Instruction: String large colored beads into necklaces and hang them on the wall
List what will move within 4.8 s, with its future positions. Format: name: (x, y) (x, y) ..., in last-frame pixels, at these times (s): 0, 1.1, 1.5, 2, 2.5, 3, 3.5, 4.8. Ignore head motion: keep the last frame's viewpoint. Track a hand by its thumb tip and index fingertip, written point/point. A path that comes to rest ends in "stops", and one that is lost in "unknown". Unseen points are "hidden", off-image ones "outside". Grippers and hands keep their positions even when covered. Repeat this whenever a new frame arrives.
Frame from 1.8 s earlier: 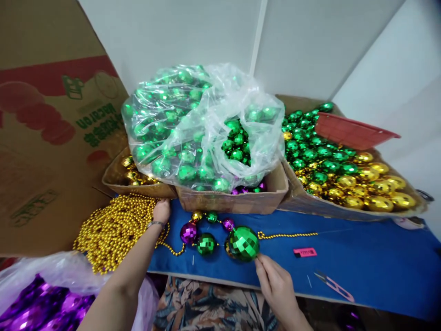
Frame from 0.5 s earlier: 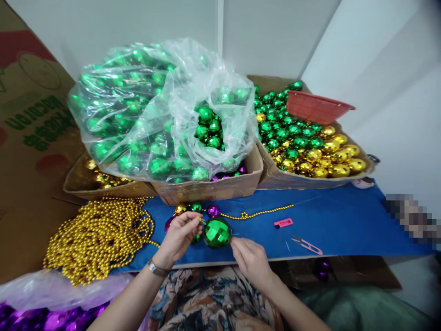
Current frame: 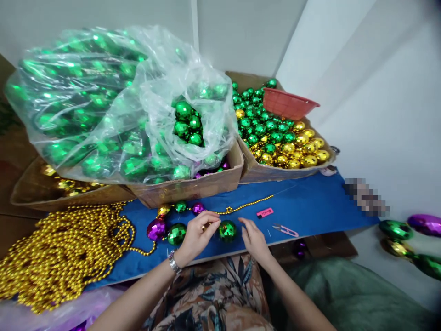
long threading needle: (227, 217) (206, 236) (199, 244) (192, 243) (194, 236) (197, 238) (198, 241) (190, 237)
large purple faceted bead: hidden hidden outside (156, 231) (165, 229) (183, 234) (195, 239) (200, 240)
left hand: (220, 226)/(220, 223) outside outside (129, 237)/(145, 226) (149, 229)/(160, 222) (171, 240)/(173, 221) (180, 248)/(182, 225) (145, 216)/(149, 213)
right hand: (244, 228)/(238, 220) (217, 244)/(211, 237) (211, 250)/(203, 246) (211, 251)/(204, 247) (215, 244)/(209, 242) (212, 243)/(208, 241) (210, 246)/(206, 246) (211, 245)/(210, 251)

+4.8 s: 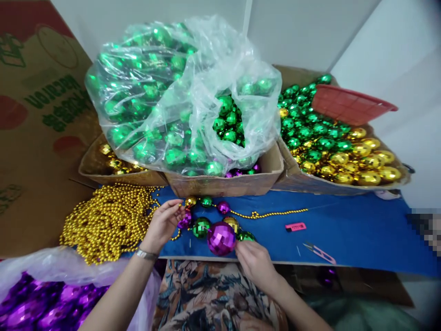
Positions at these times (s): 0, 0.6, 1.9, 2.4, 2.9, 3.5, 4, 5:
partly strung bead necklace: (203, 217) (203, 217) (203, 217) (203, 217) (203, 217) (213, 225) (207, 232) (194, 223)
long threading needle: (217, 234) (216, 228) (262, 224) (252, 224) (273, 221) (372, 207) (343, 197) (257, 207)
large green faceted bead: (245, 238) (245, 238) (245, 238) (245, 238) (245, 238) (248, 243) (237, 257) (223, 249)
large purple faceted bead: (221, 238) (226, 235) (270, 230) (252, 234) (271, 229) (293, 252) (277, 250) (277, 250)
small gold spacer bead: (183, 207) (202, 219) (255, 223) hidden hidden (287, 237) (251, 223) (251, 223)
left hand: (179, 205)/(181, 202) (204, 222)/(204, 216) (263, 228)/(264, 227) (254, 221)/(251, 222) (282, 215)/(279, 215) (246, 258)/(255, 240) (223, 278)/(230, 246) (194, 250)/(202, 246)
right hand: (239, 248)/(236, 254) (246, 249)/(240, 251) (275, 234)/(270, 232) (256, 242)/(252, 236) (275, 230)/(265, 224) (365, 210)/(348, 207) (336, 207)/(326, 205) (260, 212)/(262, 213)

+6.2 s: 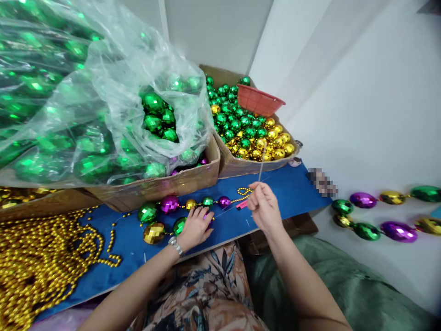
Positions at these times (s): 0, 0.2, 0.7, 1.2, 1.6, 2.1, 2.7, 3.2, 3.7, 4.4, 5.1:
partly strung bead necklace: (174, 217) (170, 221) (158, 221) (165, 226) stops
long threading needle: (261, 168) (290, 163) (301, 162) (251, 170) (265, 163) (256, 165) (225, 175) (217, 189) (207, 187) (208, 191) (207, 202)
large green faceted bead: (181, 227) (170, 236) (149, 243) (154, 250) stops
large purple faceted bead: (205, 216) (197, 221) (179, 223) (180, 228) stops
gold faceted bead: hidden hidden hidden hidden hidden (248, 132) (210, 153) (204, 172) (181, 178) (180, 187) (187, 194)
left hand: (211, 227)/(214, 214) (202, 234)/(207, 218) (191, 239)/(194, 220) (198, 160)/(199, 165) (251, 150)/(250, 146) (254, 132)/(254, 126) (210, 151)/(209, 144) (204, 173)/(202, 160) (189, 189)/(184, 168) (186, 197)/(184, 174) (191, 203)/(187, 184)
right hand: (260, 186)/(254, 187) (279, 176)/(276, 178) (301, 170)/(296, 171) (251, 189)/(243, 185) (263, 180)/(254, 177) (258, 180)/(251, 175) (241, 194)/(232, 187) (228, 200)/(220, 194) (232, 202)/(224, 196) (236, 199)/(228, 194) (222, 205)/(214, 203)

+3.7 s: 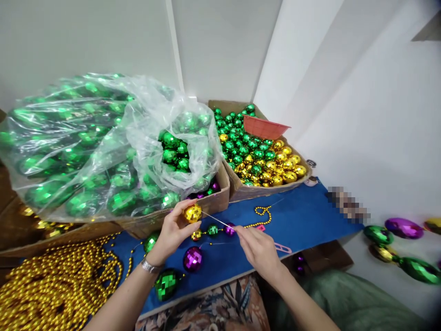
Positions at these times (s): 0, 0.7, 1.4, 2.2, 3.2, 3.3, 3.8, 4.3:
long threading needle: (217, 220) (219, 223) (218, 234) (206, 238) (184, 250) (185, 249) (189, 248) (206, 242)
gold faceted bead: (193, 212) (194, 221) (201, 228) (217, 242) (200, 255) (200, 254) (202, 253) (210, 251)
small gold spacer bead: hidden hidden hidden hidden (165, 244) (168, 243) (174, 242) hidden
left hand: (200, 224)/(196, 202) (198, 232)/(196, 208) (203, 239)/(199, 217) (121, 249)/(125, 244) (162, 243)/(165, 241) (166, 243)/(169, 240) (172, 242)/(175, 239) (197, 243)/(197, 245)
right hand: (242, 236)/(234, 230) (247, 233)/(238, 227) (233, 239)/(225, 235) (225, 249)/(219, 246) (213, 258)/(208, 260) (214, 257)/(209, 260) (217, 256)/(212, 255) (221, 252)/(217, 249)

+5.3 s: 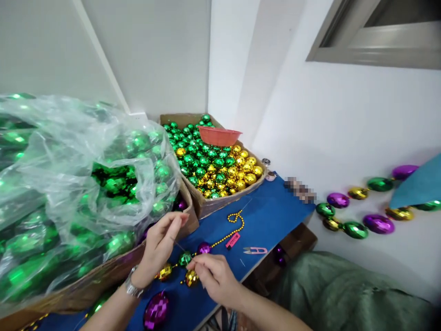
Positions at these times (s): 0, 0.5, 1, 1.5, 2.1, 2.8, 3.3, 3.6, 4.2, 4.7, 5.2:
long threading needle: (181, 249) (188, 245) (195, 241) (172, 270) (166, 280) (173, 287) (165, 293) (161, 294) (142, 315) (141, 318) (167, 309)
medium green faceted bead: hidden hidden hidden (151, 257) (146, 262) (164, 274) (188, 285) (187, 286) (175, 305) (171, 310) (178, 309)
small gold spacer bead: hidden hidden hidden hidden hidden hidden hidden hidden outside (112, 319) (146, 313)
left hand: (179, 220)/(185, 218) (209, 184)/(202, 181) unknown
right hand: (198, 267)/(187, 273) (201, 261)/(187, 269) (212, 260)/(199, 263) (197, 286)/(187, 288) (194, 295)/(187, 296) (186, 297)/(180, 297) (188, 304)/(182, 307) (186, 307)/(179, 309) (175, 321)/(171, 325) (173, 324)/(173, 328) (187, 317)/(187, 320)

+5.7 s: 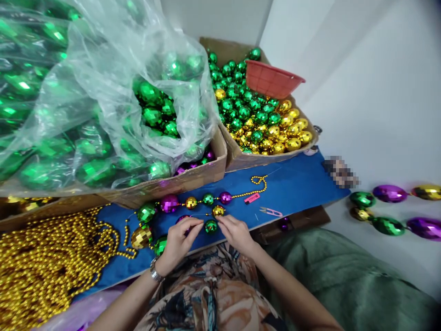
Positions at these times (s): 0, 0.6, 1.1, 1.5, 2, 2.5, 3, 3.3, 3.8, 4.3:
long threading needle: (208, 217) (239, 189) (281, 171) (291, 169) (286, 171) (315, 166) (299, 163) (271, 172) (257, 176) (242, 180)
gold faceted bead: (218, 211) (218, 212) (221, 213) (217, 215) (211, 218) (202, 220) (199, 218) stops
medium green faceted bead: (211, 226) (229, 220) (238, 210) (238, 210) (233, 212) (228, 213) (222, 215) (218, 211) stops
clear plastic bag of green beads: (100, 97) (100, 97) (100, 97) (100, 97) (100, 97) (100, 97) (100, 97) (100, 97) (72, 96) hidden
left hand: (203, 227)/(204, 224) (222, 221)/(223, 210) (224, 222)/(229, 210) (216, 224)/(222, 211) (240, 219)/(239, 210) (225, 225)/(226, 216) (223, 209)/(224, 203) (209, 153)/(203, 163) (191, 145)/(195, 134) unknown
right hand: (219, 226)/(214, 220) (239, 206)/(230, 206) (273, 190)/(264, 189) (279, 186)/(271, 184) (275, 193)/(269, 191) (300, 181)/(296, 180) (288, 183)/(281, 180) (268, 192)/(260, 187) (259, 195)/(251, 190) (248, 198)/(240, 195)

